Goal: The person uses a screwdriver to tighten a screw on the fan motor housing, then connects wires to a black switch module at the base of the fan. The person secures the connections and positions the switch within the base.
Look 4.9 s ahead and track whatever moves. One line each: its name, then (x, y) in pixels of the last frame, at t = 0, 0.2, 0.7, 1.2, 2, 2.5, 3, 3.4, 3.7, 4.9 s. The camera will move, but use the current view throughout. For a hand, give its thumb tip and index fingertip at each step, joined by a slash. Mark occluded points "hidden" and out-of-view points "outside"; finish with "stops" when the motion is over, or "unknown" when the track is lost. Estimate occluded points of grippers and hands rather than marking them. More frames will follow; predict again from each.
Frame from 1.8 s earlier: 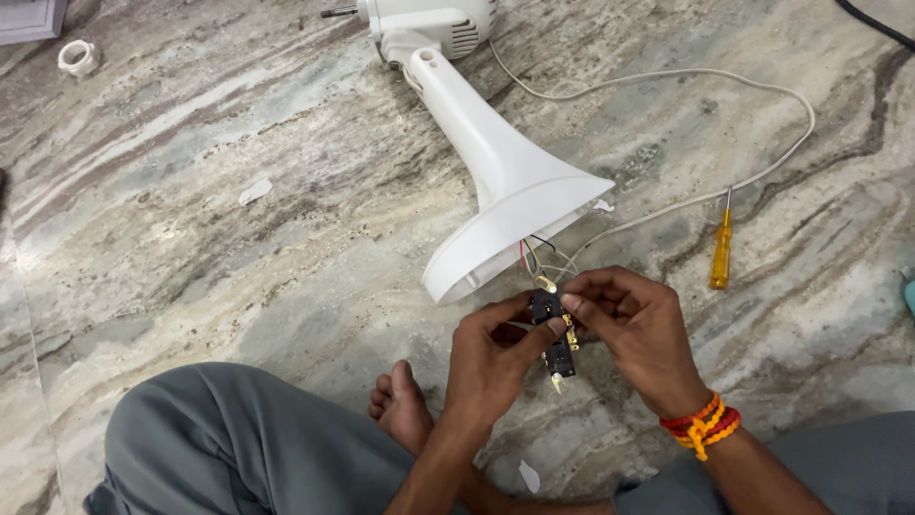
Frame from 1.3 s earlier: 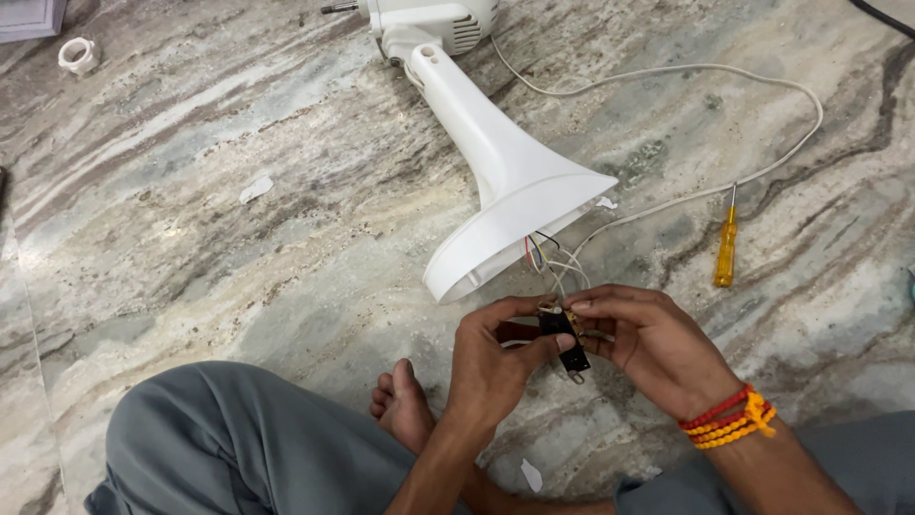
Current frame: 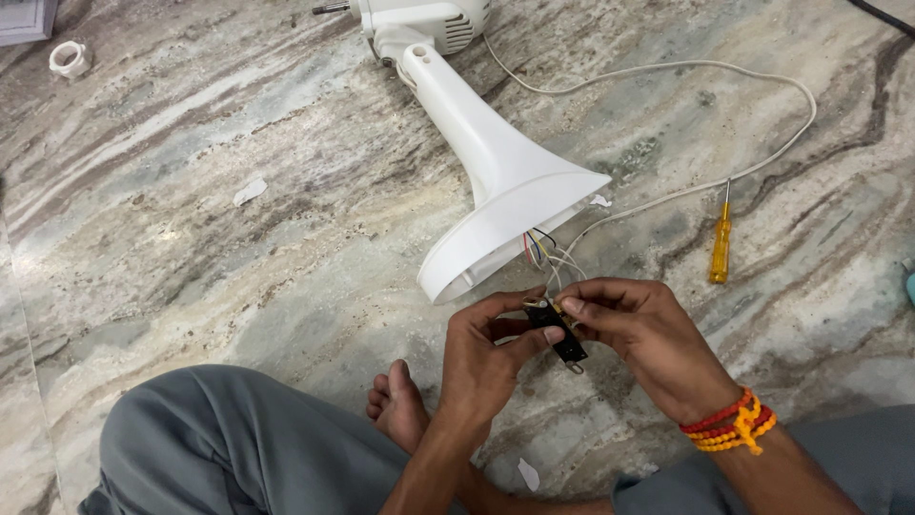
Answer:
black switch module: (558, 332) (558, 331) (557, 328) (558, 331) (545, 343) (536, 333) (530, 314) (528, 303) (535, 307) (538, 331)
left hand: (560, 335)/(549, 297) (559, 331)/(547, 295) (553, 322)/(546, 291) (560, 329)/(549, 290) (545, 337)/(527, 314) (533, 326)/(514, 307) (521, 312)/(502, 297) (518, 301)/(505, 291) (522, 303)/(508, 292) (526, 280)/(521, 279)
right hand: (576, 306)/(560, 301) (572, 304)/(566, 288) (567, 312)/(556, 298) (566, 311)/(558, 298) (539, 264)/(549, 260) (537, 251)/(545, 257) (551, 265)/(554, 238) (569, 271)/(550, 250) (563, 266)/(553, 249) (571, 291)/(527, 263)

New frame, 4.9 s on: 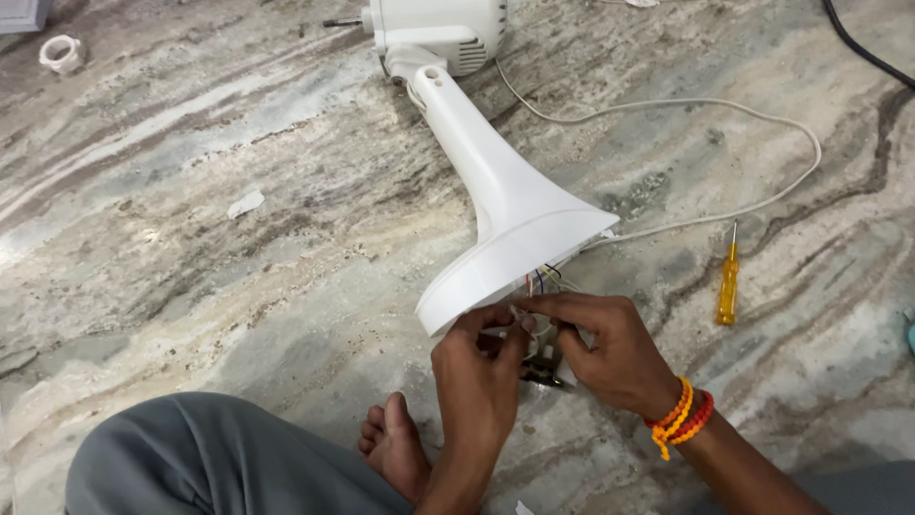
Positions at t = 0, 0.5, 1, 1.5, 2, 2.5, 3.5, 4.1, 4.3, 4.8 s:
left hand: (524, 318)/(517, 315) (520, 312)/(524, 309) (511, 315)/(525, 319) (527, 317)/(520, 293) (498, 321)/(513, 307) (508, 295)/(511, 298) (505, 300)/(506, 317) (508, 309)/(510, 305) (507, 303)/(509, 312) (510, 298)/(515, 321)
right hand: (567, 329)/(523, 298) (561, 323)/(521, 291) (543, 307)/(535, 291) (544, 313)/(527, 294) (543, 312)/(528, 292) (544, 311)/(531, 291) (537, 311)/(524, 290) stops

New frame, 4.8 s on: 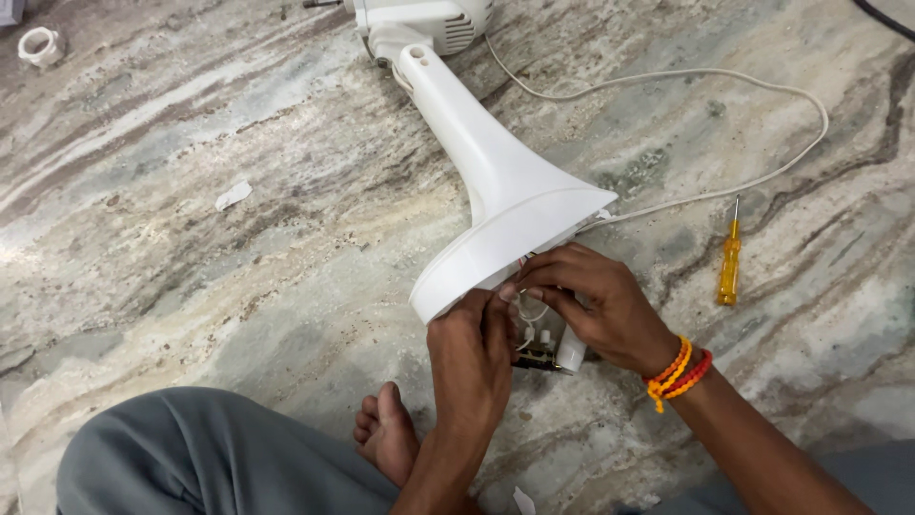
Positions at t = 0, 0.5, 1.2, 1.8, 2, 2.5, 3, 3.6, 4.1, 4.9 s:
black switch module: (530, 360) (530, 360) (529, 338) (510, 305) (516, 307) (519, 304) stops
left hand: (505, 287)/(512, 310) (495, 393)/(468, 343) (500, 308)/(504, 313) (480, 284)/(490, 290) (488, 277)/(493, 282) stops
right hand: (535, 297)/(519, 283) (538, 296)/(530, 283) (542, 284)/(533, 271) (545, 285)/(535, 274) (544, 287)/(535, 277) (545, 292)/(536, 283) (547, 291)/(533, 278) stops

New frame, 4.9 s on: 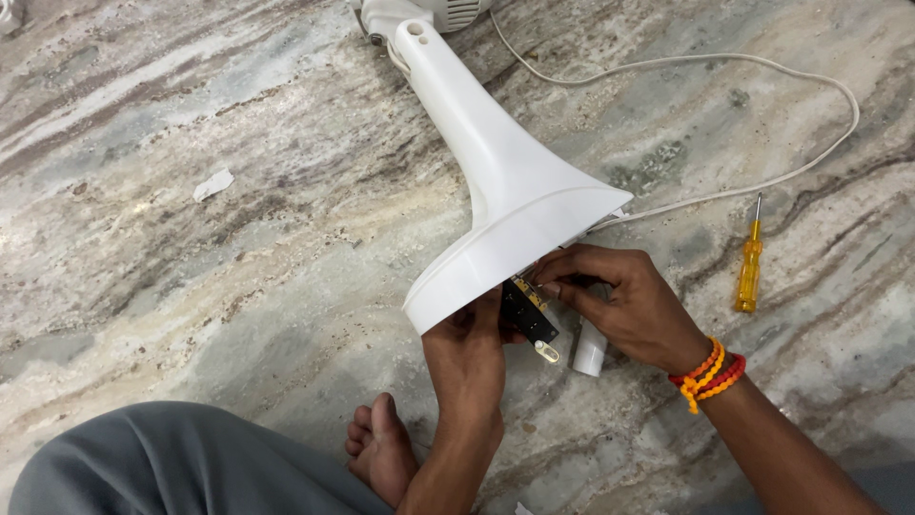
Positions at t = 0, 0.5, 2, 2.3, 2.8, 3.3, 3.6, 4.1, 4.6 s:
black switch module: (526, 312) (527, 311) (528, 312) (528, 311) (530, 312) (558, 313) stops
bunch of thin colored wires: (533, 272) (532, 272) (531, 272) (530, 272) (535, 269) (554, 258) stops
left hand: (492, 286)/(495, 280) (491, 287)/(494, 281) (493, 285)/(494, 278) (491, 285)/(494, 280) (491, 285)/(498, 281) (518, 282)/(529, 284) stops
right hand: (552, 293)/(540, 279) (551, 290)/(541, 278) (552, 296)/(537, 278) (556, 296)/(539, 278) (556, 299)/(537, 283) (580, 300)/(560, 287) (586, 294)/(564, 281) stops

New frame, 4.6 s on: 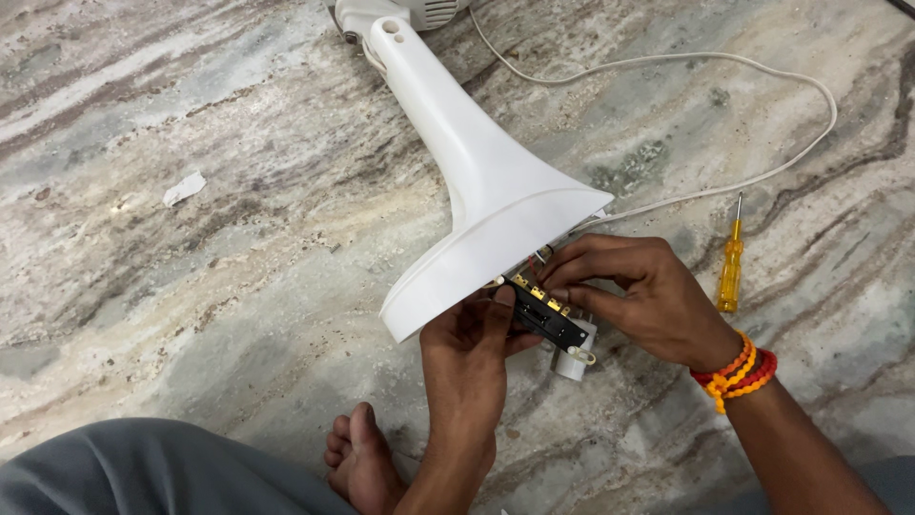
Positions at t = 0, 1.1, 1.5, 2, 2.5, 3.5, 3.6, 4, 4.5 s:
black switch module: (545, 316) (542, 318) (539, 315) (543, 314) (551, 308) (555, 304) (560, 305) (564, 303) (557, 300)
left hand: (503, 288)/(515, 290) (502, 293)/(504, 294) (506, 296)/(497, 295) (515, 299)/(506, 290) (517, 302)/(508, 290) (519, 301)/(516, 279) (522, 304)/(515, 283) (527, 304)/(521, 294) (525, 305)/(521, 283)
right hand: (567, 300)/(546, 289) (547, 314)/(533, 298) (543, 305)/(537, 292) (552, 284)/(548, 275) (549, 279)/(546, 269) (558, 281)/(551, 275) (560, 285)/(554, 278) (567, 286)/(561, 288) (571, 292)/(564, 291)

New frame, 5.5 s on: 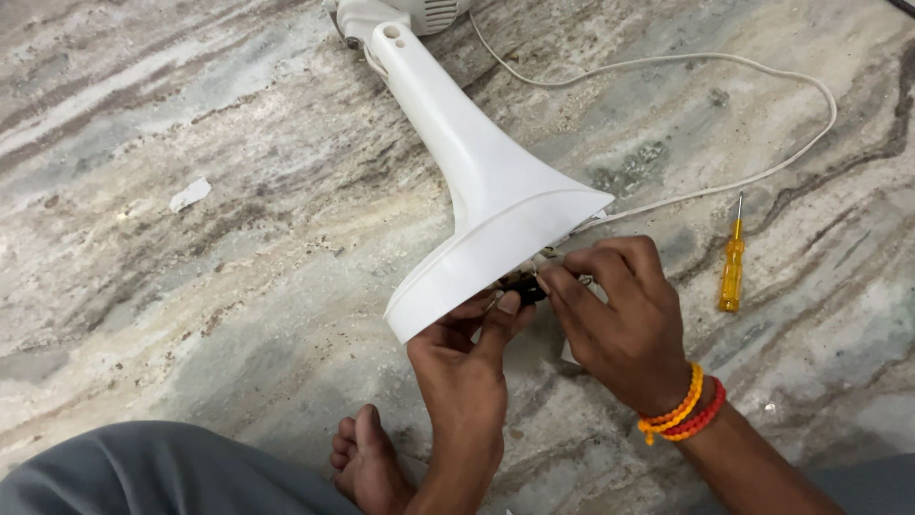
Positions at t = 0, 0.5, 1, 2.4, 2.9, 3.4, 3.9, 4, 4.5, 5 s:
black switch module: (538, 286) (534, 287) (537, 279) (496, 333) (492, 331) (493, 340) (495, 340) (496, 343) (504, 333) (505, 325)
bunch of thin colored wires: (542, 259) (544, 257) (552, 259) (525, 275) (513, 294) (495, 297) (500, 296) (505, 296) (524, 283) (523, 281)
left hand: (508, 299)/(496, 300) (512, 304)/(501, 312) (504, 302)/(492, 303) (449, 319)/(468, 313) (450, 322)/(480, 318) (449, 322)/(471, 319) (450, 318)/(472, 311) (453, 319)/(470, 309) (463, 310)/(477, 299) (485, 316)/(487, 300)
right hand: (553, 283)/(551, 264) (547, 288)/(547, 270) (528, 337)/(524, 290) (595, 304)/(592, 292) (583, 329)/(572, 312) (511, 310)/(500, 300) (520, 311)/(500, 298) (536, 309)/(510, 291) (554, 303)/(530, 287) (551, 302)/(532, 285)

